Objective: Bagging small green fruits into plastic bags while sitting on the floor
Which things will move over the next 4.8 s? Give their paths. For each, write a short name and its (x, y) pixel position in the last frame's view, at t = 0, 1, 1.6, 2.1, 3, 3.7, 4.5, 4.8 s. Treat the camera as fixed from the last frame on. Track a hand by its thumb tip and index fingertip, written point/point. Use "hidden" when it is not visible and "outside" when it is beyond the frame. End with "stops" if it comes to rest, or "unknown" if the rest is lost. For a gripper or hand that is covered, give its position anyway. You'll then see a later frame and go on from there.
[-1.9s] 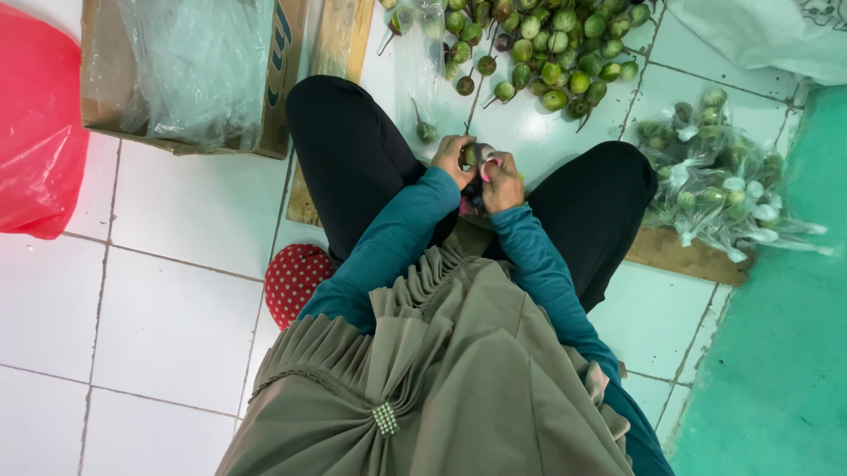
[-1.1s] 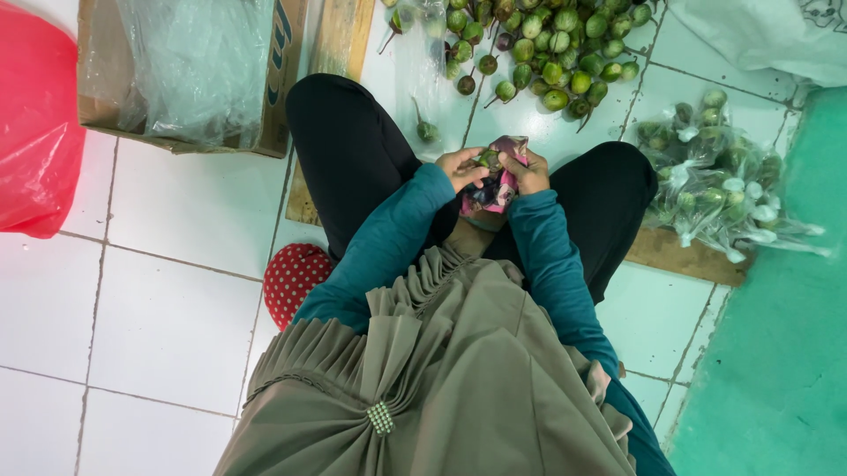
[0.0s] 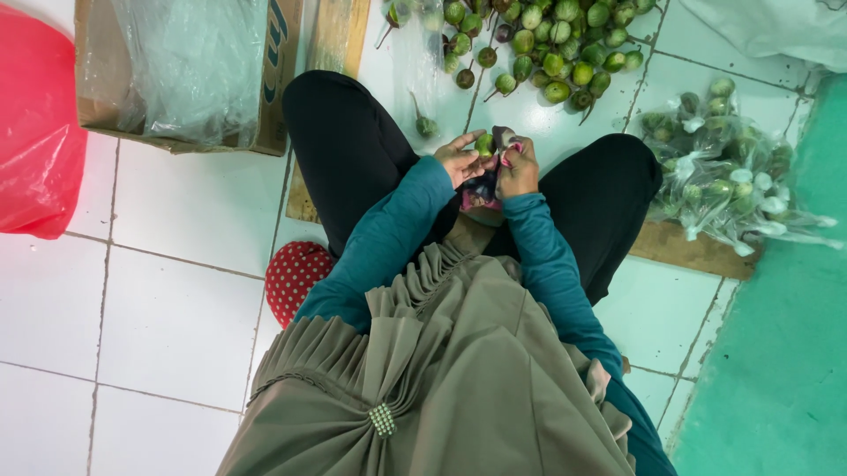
small green fruit with stem: (484, 144) (477, 140) (474, 136) (473, 137) (474, 144) (473, 149) (503, 143) (475, 143)
left hand: (481, 151)/(483, 134) (474, 141)/(475, 130) (467, 133)/(474, 131) (470, 135)/(476, 125) (482, 148)/(467, 116) (481, 155)/(472, 115) (482, 147)/(460, 128) (476, 138)/(470, 126)
right hand: (505, 150)/(501, 163) (488, 154)/(496, 137) (479, 159)/(480, 155) (488, 152)/(491, 136) (494, 158)/(488, 164) (496, 160)/(490, 163) (493, 150)/(507, 141) (478, 169)/(484, 169)

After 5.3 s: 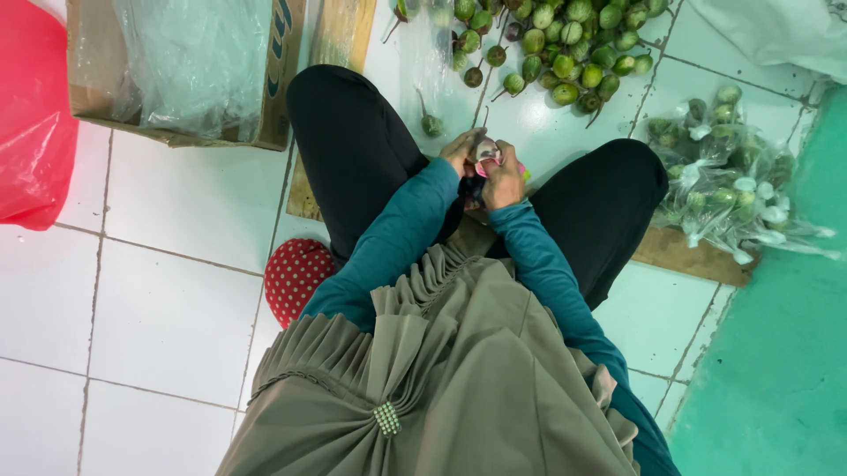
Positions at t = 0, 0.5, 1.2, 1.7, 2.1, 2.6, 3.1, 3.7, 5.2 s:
pink patterned cloth: (483, 167) (488, 170) (498, 171) (497, 163) (504, 168) (539, 136) (512, 118) (481, 113) (528, 147)
small green fruit with stem: (479, 141) (475, 150) (486, 131) (482, 130) (494, 129) (504, 87) (476, 90) hidden hidden
small clear plastic bag: (430, 69) (430, 69) (436, 47) (438, 55) (449, 79) (461, 96) (446, 113) (448, 119) (485, 77)
left hand: (476, 135)/(480, 129) (483, 140)/(483, 141) (446, 39)/(444, 22) (431, 9)/outside (471, 53)/(468, 52) (469, 108)/(467, 112) (465, 118)/(465, 119) (464, 126)/(463, 126) (451, 94)/(450, 96)
right hand: (485, 142)/(494, 128) (497, 151)/(498, 144) (504, 143)/(514, 148) (501, 143)/(509, 141) (515, 139)/(525, 147) (536, 105)/(550, 119) (507, 106)/(510, 100) (483, 106)/(482, 98) (527, 118)/(540, 128)

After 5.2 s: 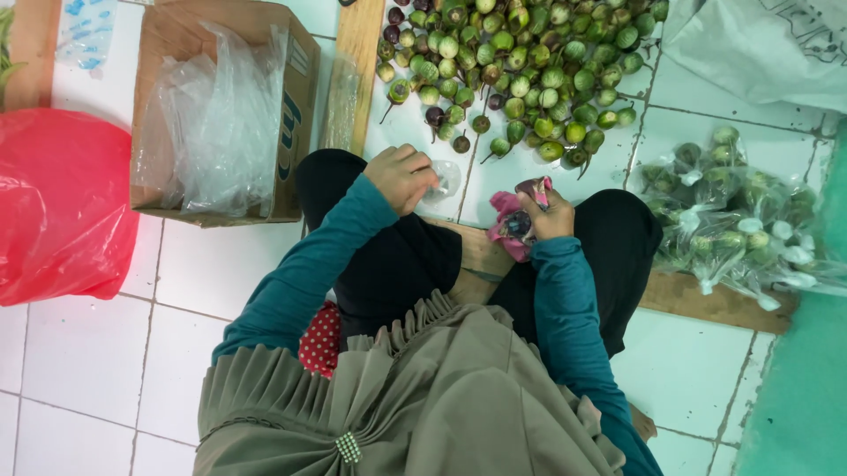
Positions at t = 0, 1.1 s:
pink patterned cloth: (517, 216) (474, 182)
small clear plastic bag: (441, 180) (452, 196)
left hand: (432, 181)/(431, 183) (431, 201)/(434, 203)
right hand: (512, 191)/(528, 197) (459, 166)/(474, 157)

